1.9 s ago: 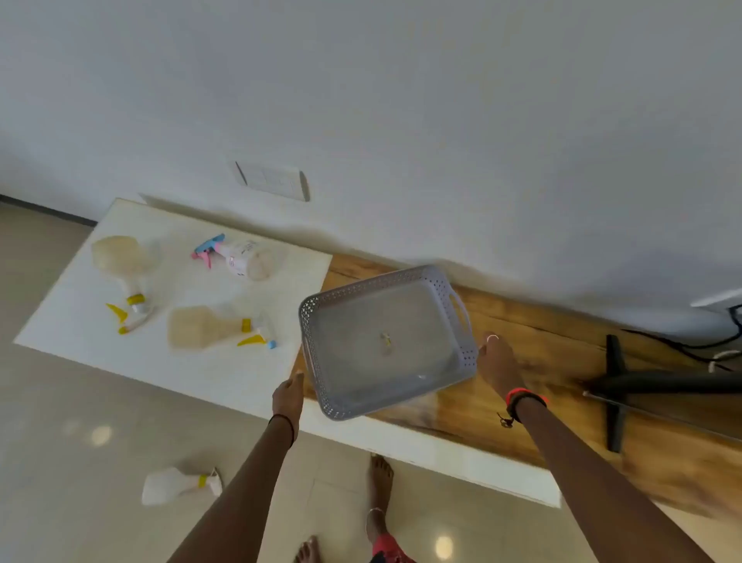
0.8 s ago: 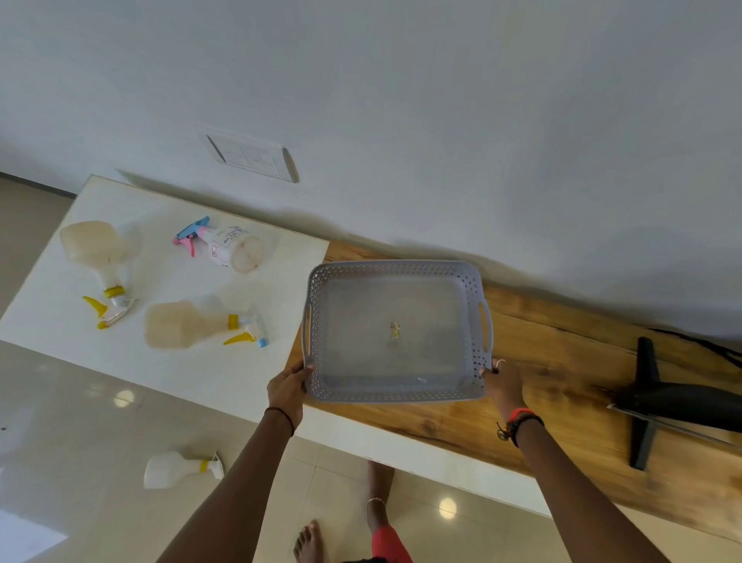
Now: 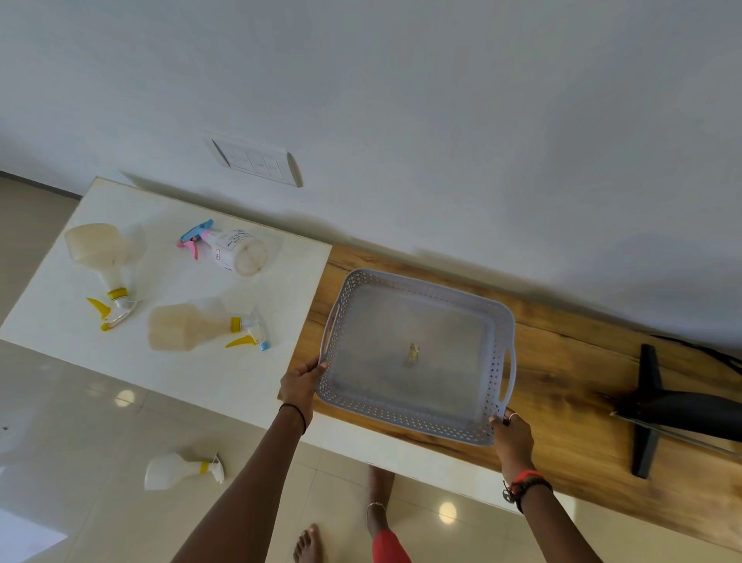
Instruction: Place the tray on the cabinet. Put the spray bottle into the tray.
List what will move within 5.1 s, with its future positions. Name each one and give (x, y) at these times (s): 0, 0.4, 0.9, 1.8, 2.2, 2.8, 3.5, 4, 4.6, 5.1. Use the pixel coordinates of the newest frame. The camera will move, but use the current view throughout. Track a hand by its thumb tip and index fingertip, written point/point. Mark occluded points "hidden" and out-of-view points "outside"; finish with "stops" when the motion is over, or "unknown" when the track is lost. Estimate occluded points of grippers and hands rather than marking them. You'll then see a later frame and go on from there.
spray bottle with yellow trigger and blue nozzle: (196, 327) (196, 327) (196, 327) (200, 323) (200, 321) (268, 314) (369, 334) stops
left hand: (322, 365)/(320, 360) (320, 363)/(317, 357) (225, 351)/(233, 349) (181, 349)/(175, 301) (195, 350)/(174, 313) (267, 356)/(242, 305) (368, 366)/(355, 310) (365, 365)/(359, 315) (338, 355)/(337, 311) (224, 316)/(218, 305)
right hand: (496, 419)/(491, 418) (491, 418)/(500, 413) (429, 361)/(452, 353) (200, 324)/(203, 334) (211, 331)/(212, 325) (291, 313)/(281, 309) (389, 339)/(389, 327) (388, 345)/(392, 333) (390, 375)/(389, 371) (272, 345)/(266, 350)

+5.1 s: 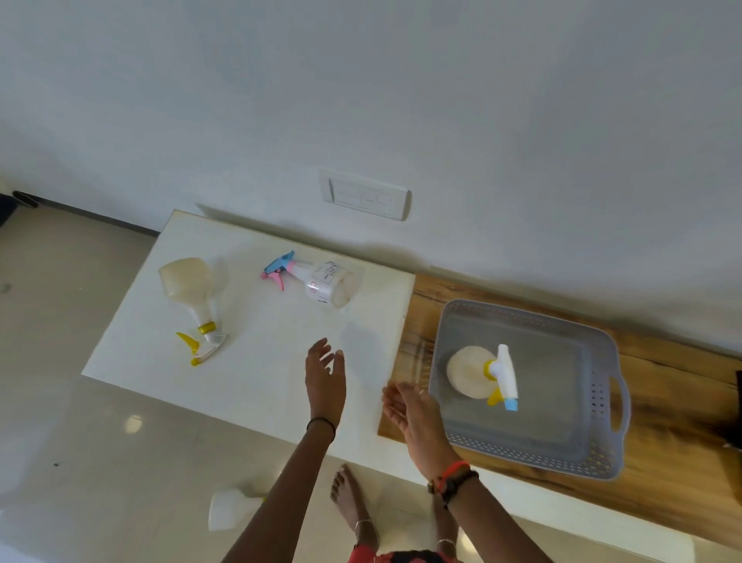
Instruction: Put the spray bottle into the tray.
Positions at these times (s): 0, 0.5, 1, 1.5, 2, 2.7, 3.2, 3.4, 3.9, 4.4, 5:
spray bottle with pink and blue head: (321, 281) (321, 281) (321, 285) (332, 282) (399, 281) (589, 318) (590, 371) (573, 382) (560, 383) stops
left hand: (340, 353)/(328, 340) (298, 296)/(305, 313) (323, 274)/(328, 289) (340, 290)/(329, 288) (412, 310)/(378, 281) (596, 368)/(560, 304) (597, 412)/(564, 357) (585, 420)/(549, 366) (570, 414)/(534, 372) (568, 410)/(534, 373) (490, 435)/(486, 426)
right hand: (395, 383)/(388, 388) (344, 265)/(356, 263) (337, 271)/(339, 270) (356, 279)/(359, 281) (433, 274)/(422, 285) (629, 326)/(602, 320) (620, 378)/(602, 367) (599, 383)/(587, 373) (580, 377)/(578, 371) (578, 364)/(565, 356) (528, 427)/(528, 428)

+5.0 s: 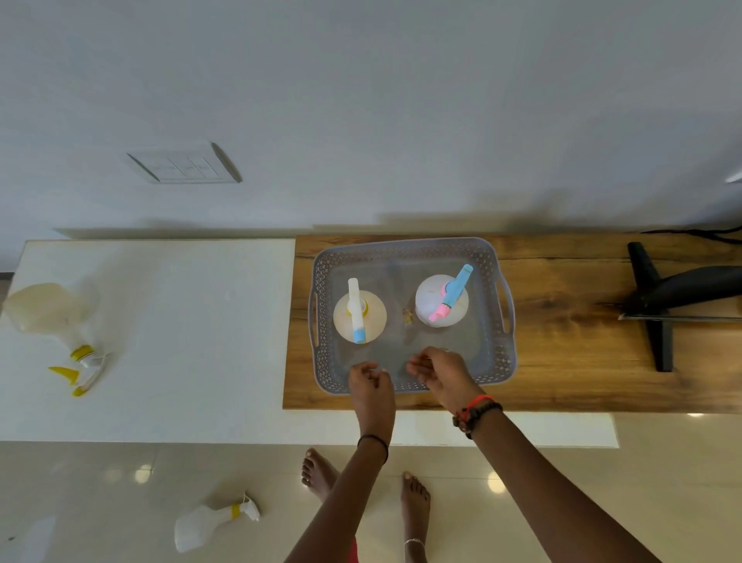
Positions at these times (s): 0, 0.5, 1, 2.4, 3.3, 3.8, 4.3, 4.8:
spray bottle with yellow trigger and blue nozzle: (359, 315) (358, 311) (355, 286) stops
spray bottle with pink and blue head: (443, 300) (443, 300) (443, 300) (436, 278) stops
left hand: (381, 374)/(378, 367) (340, 321)/(334, 316) (345, 307)/(332, 297) (423, 294)/(408, 292) (192, 414)/(194, 414) (5, 390)/(10, 392) (17, 311)/outside (60, 325)/(32, 305)
right hand: (424, 356)/(420, 357) (376, 309)/(377, 306) (377, 301)/(375, 296) (461, 295)/(456, 291) (307, 377)/(306, 369) (126, 336)/(129, 338) (73, 306)/(81, 304) (86, 318)/(85, 308)

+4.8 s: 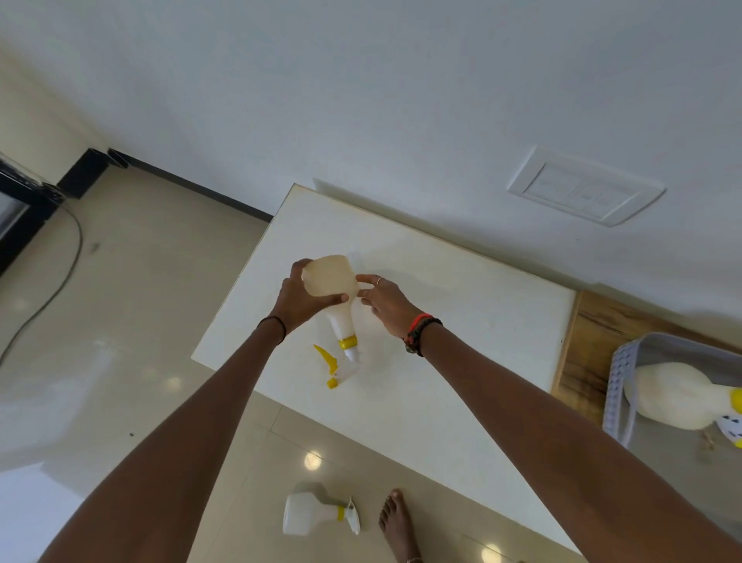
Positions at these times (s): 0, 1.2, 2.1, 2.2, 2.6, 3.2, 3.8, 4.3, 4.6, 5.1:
spray bottle with yellow trigger and yellow nozzle: (333, 291) (684, 494) (676, 460) (675, 459) (664, 463) (683, 473) stops
left hand: (346, 297)/(313, 262) (686, 474)/(659, 463) (664, 440)/(642, 454) (661, 439)/(636, 452) (645, 444)/(617, 445) (682, 509)/(652, 497) outside outside outside (309, 536)/(304, 499)
right hand: (365, 298)/(354, 283) (724, 496)/(696, 462) (715, 462)/(689, 450) (713, 462)/(688, 450) (707, 465)/(679, 452) outside/(741, 538) outside outside outside (327, 538)/(324, 539)

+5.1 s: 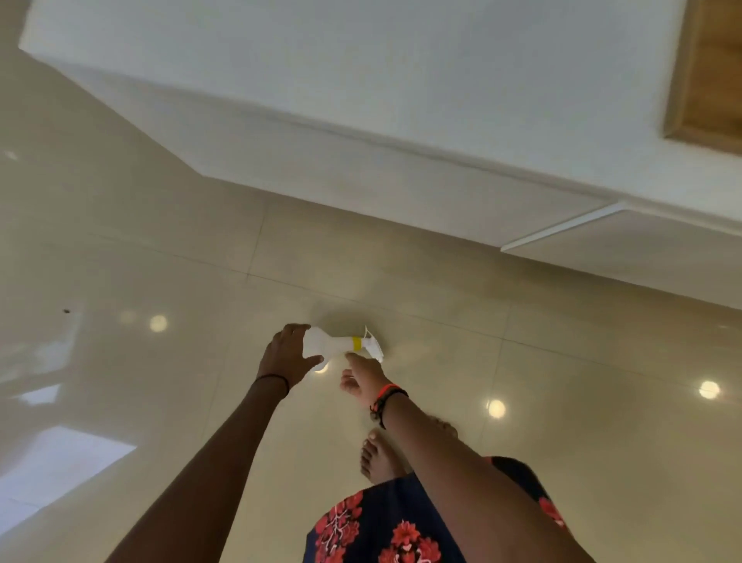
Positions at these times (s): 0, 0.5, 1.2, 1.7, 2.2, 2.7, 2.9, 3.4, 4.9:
spray bottle with white head and yellow collar: (330, 345) (331, 347) (394, 341) outside outside outside outside outside outside
left hand: (322, 359)/(307, 325) (325, 376)/(310, 331) (418, 404)/(366, 319) outside outside outside outside outside outside
right hand: (346, 357)/(342, 362) (342, 351)/(337, 352) (424, 337)/(403, 341) outside outside outside outside outside outside

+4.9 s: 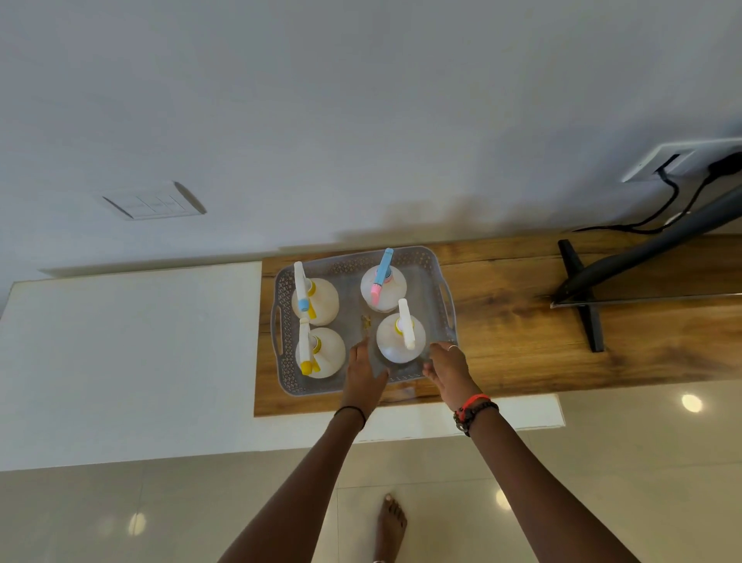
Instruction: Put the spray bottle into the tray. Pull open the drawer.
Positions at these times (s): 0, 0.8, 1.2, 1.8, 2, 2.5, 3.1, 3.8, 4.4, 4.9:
white cabinet drawer: (411, 433) (411, 433) (411, 433) (411, 433) (413, 433) (412, 434) (409, 445) (410, 442) (413, 466) (417, 509)
left hand: (388, 369)/(369, 338) (306, 494)/(305, 482) (281, 501)/(278, 488) (269, 456)/(269, 448) (268, 454)/(266, 446) (262, 459)/(267, 454) (329, 480)/(321, 459) (351, 489)/(347, 452) (352, 515)/(349, 473) (348, 526)/(355, 511)
right hand: (432, 351)/(426, 345) (488, 470)/(488, 465) (529, 486)/(528, 491) (540, 457)/(543, 432) (543, 453)/(556, 428) (544, 454)/(559, 427) (484, 467)/(483, 434) (448, 476)/(432, 438) (448, 487)/(432, 460) (458, 517)/(440, 508)

